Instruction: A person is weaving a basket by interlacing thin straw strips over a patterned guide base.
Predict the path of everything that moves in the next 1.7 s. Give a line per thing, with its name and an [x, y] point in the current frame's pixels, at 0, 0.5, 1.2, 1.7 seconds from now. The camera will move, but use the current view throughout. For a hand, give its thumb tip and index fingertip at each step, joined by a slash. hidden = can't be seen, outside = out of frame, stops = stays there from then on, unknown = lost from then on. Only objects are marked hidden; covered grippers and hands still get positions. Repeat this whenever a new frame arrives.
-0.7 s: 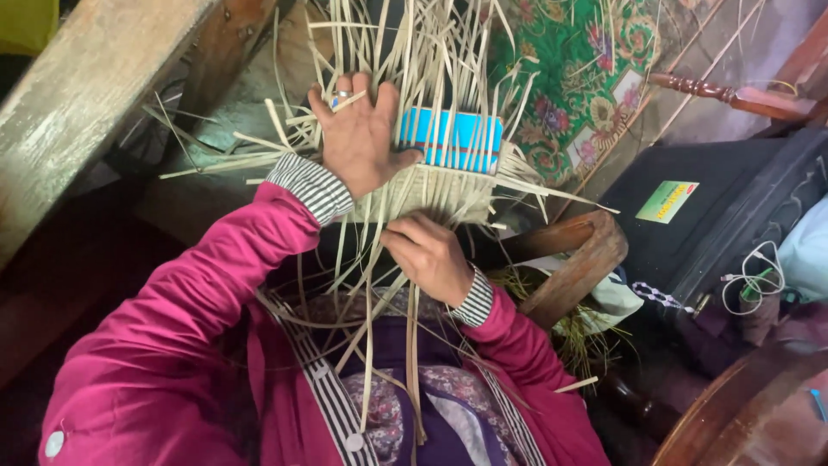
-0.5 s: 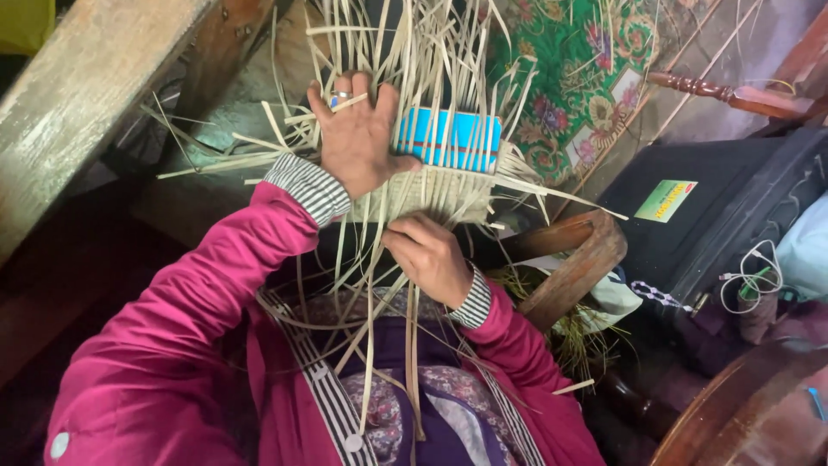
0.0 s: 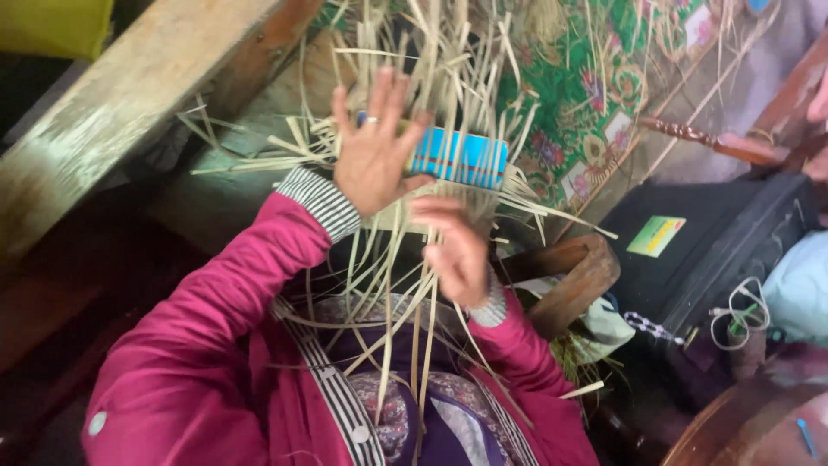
woven straw piece with blue guide card: [431, 179] [431, 179] [420, 184] [417, 190]
left hand: [442, 180]/[428, 101] [354, 167]/[370, 162] [369, 156]/[362, 152] [320, 133]/[343, 116]
right hand: [421, 258]/[405, 238] [409, 224]/[394, 217] [371, 163]/[360, 155] [346, 144]/[343, 136]

